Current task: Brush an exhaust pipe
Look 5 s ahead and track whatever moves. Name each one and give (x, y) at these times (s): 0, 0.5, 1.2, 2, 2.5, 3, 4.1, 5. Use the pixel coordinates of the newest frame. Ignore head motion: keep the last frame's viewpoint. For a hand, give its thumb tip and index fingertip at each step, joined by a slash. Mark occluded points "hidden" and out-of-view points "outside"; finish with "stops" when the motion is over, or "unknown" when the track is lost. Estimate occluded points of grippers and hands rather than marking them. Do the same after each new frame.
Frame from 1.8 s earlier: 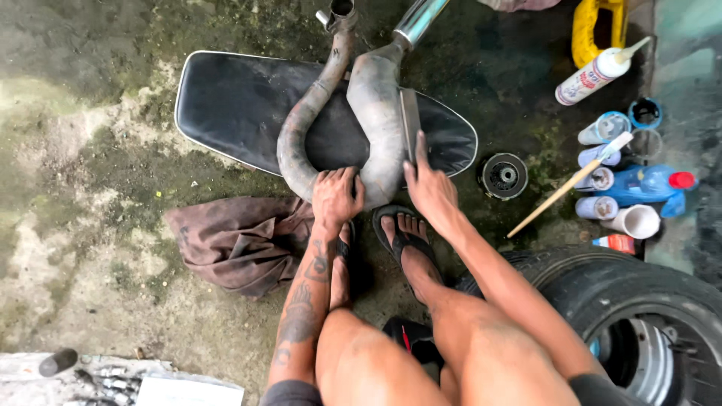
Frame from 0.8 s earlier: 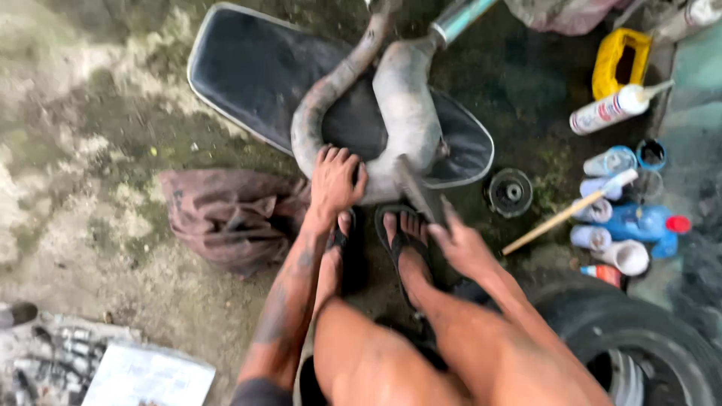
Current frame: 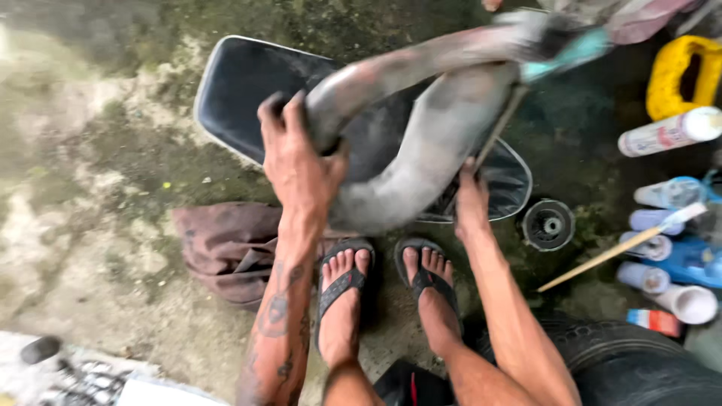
curved metal exhaust pipe with teal silencer: (451, 118) (463, 121) (490, 125) (494, 144) (482, 151) (471, 164) (460, 163) (458, 171)
long-handled wire brush: (492, 141) (469, 175) (409, 148) (411, 193) (406, 205) (393, 203) (391, 190) (380, 204)
left hand: (341, 149)/(304, 96) (382, 129)/(354, 92) (429, 107)/(389, 84) (437, 135)/(413, 81) (418, 137)/(401, 94) (414, 154)/(395, 107) (398, 161)/(371, 118) (404, 162)/(376, 119)
right hand: (466, 149)/(466, 163) (453, 181)/(436, 196) (402, 163)/(409, 121) (411, 225)/(422, 180) (410, 244)/(417, 204) (393, 228)/(400, 186) (391, 213)/(396, 177) (377, 222)/(373, 191)

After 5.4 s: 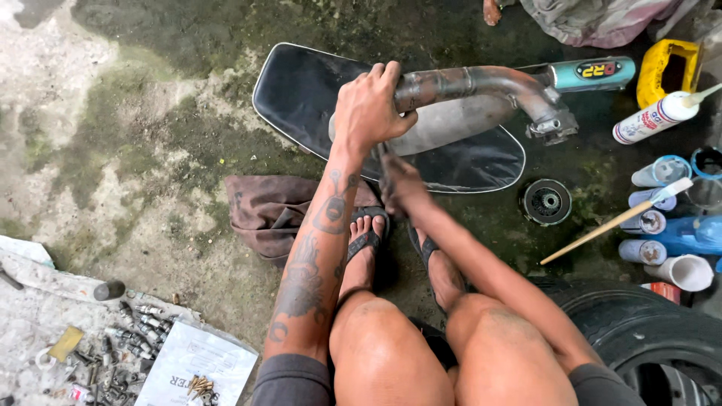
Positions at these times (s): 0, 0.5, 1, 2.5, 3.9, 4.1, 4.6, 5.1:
long-handled wire brush: (384, 164) (424, 153) (417, 149) (390, 169) (407, 141) (404, 166) (407, 139) (402, 157)
right hand: (385, 153)/(377, 160) (423, 156)/(429, 178) (422, 159)/(430, 183) (391, 160)/(391, 185) (399, 135)/(407, 164) (409, 179)/(421, 206) (403, 137)/(405, 166) (399, 156)/(406, 187)

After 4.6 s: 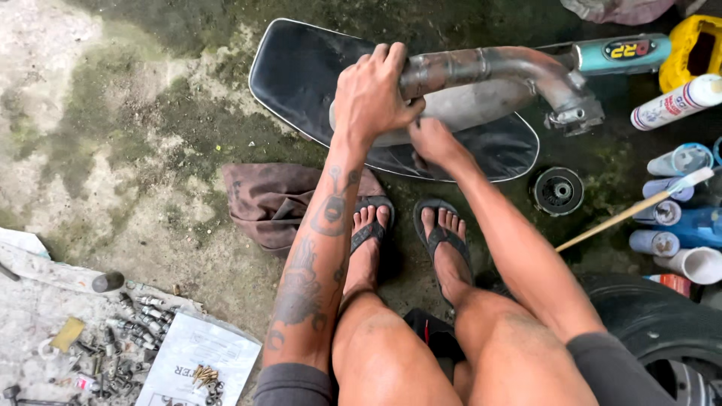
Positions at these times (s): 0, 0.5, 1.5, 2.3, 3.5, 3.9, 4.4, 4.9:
long-handled wire brush: (415, 126) (410, 146) (404, 134) (415, 146) (408, 144) (409, 136) (414, 150) (414, 145)
left hand: (420, 100)/(399, 60) (413, 98)/(393, 61) (414, 101)/(390, 70) (415, 107)/(391, 74) (416, 97)/(393, 66) (417, 97)/(392, 63) (414, 102)/(390, 75) (413, 99)/(389, 70)
right hand: (411, 124)/(413, 156) (407, 146)/(414, 179) (401, 124)/(406, 166) (415, 152)/(420, 183) (408, 126)/(413, 165) (409, 124)/(413, 163) (417, 156)/(424, 188) (420, 152)/(424, 185)

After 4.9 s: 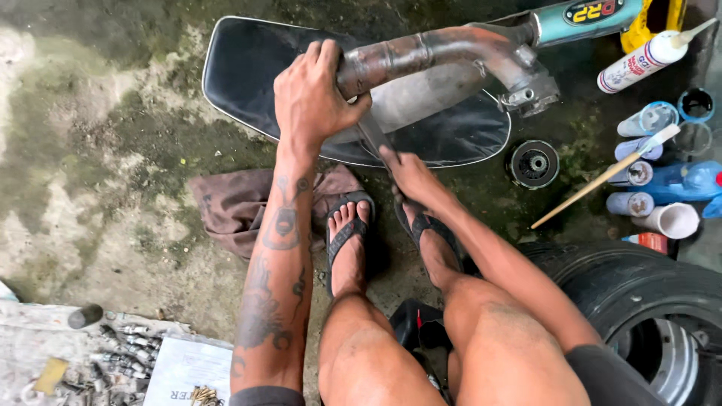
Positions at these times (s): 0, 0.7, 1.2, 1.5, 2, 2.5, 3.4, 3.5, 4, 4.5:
long-handled wire brush: (376, 140) (379, 136) (373, 122) (382, 124) (380, 134) (374, 118) (377, 114) (372, 112) (374, 117) (375, 110)
left hand: (365, 94)/(333, 66) (367, 89)/(335, 60) (371, 91)/(343, 57) (375, 86)/(344, 52) (367, 84)/(337, 54) (369, 85)/(336, 59) stops
right hand: (382, 146)/(391, 180) (383, 148)/(396, 172) (368, 121)/(380, 169) (380, 131)/(392, 168) (387, 154)/(399, 183) (368, 116)/(379, 159) (371, 108)/(380, 145) (369, 124)/(364, 137) (368, 111)/(373, 144) (367, 103)/(375, 138)

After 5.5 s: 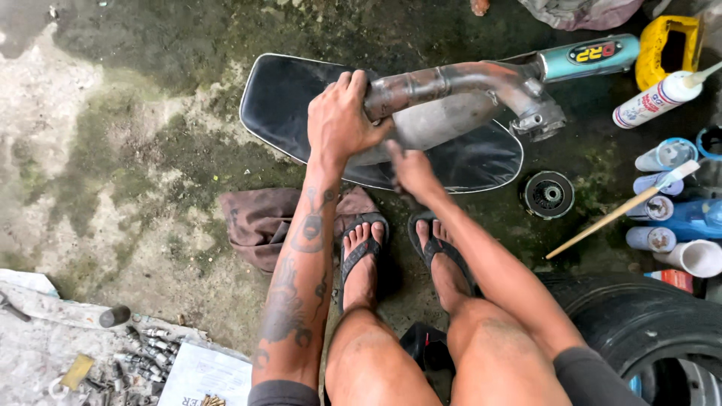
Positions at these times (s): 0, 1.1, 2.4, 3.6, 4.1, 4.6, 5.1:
long-handled wire brush: (391, 147) (371, 168) (413, 159) (388, 163) (377, 160) (379, 144) (367, 158)
left hand: (389, 120)/(362, 94) (389, 122)/(358, 92) (391, 122)/(362, 88) (386, 121)/(357, 97) (386, 121)/(358, 95) (377, 122)/(350, 97) (374, 123)/(343, 99)
right hand: (390, 140)/(395, 176) (374, 162)/(369, 174) (412, 168)/(416, 179) (386, 172)/(390, 202) (367, 167)/(370, 165) (380, 145)/(374, 133) (365, 164)/(363, 173)

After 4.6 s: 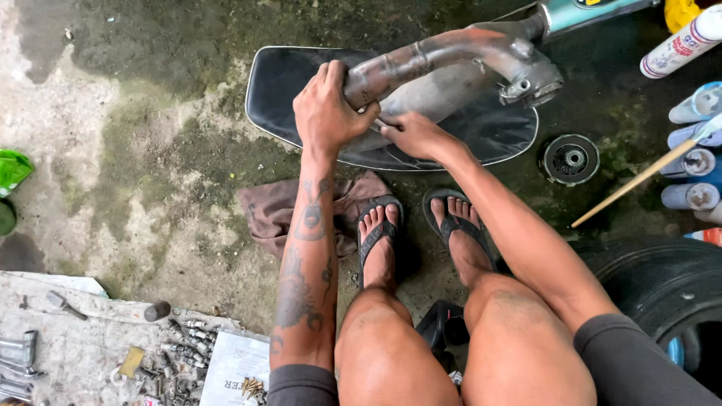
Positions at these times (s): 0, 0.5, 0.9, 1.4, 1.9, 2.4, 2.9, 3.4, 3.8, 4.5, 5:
long-handled wire brush: (381, 125) (371, 141) (376, 151) (374, 150) (374, 155) (376, 150) (373, 146) (374, 144) (377, 141) (385, 121) (396, 153)
left hand: (376, 103)/(345, 80) (372, 105)/(339, 83) (376, 102)/(344, 80) (378, 102)/(345, 80) (378, 105)/(344, 83) (383, 101)/(349, 78) (382, 95)/(347, 71) stops
right hand: (381, 126)/(376, 115) (369, 148)/(368, 157) (374, 158)/(367, 145) (375, 161)/(364, 150) (369, 162)/(365, 133) (380, 161)/(374, 136) (376, 154)/(371, 129) (379, 150)/(371, 128) (369, 145)/(373, 158) (384, 135)/(385, 113) (408, 183)/(408, 151)

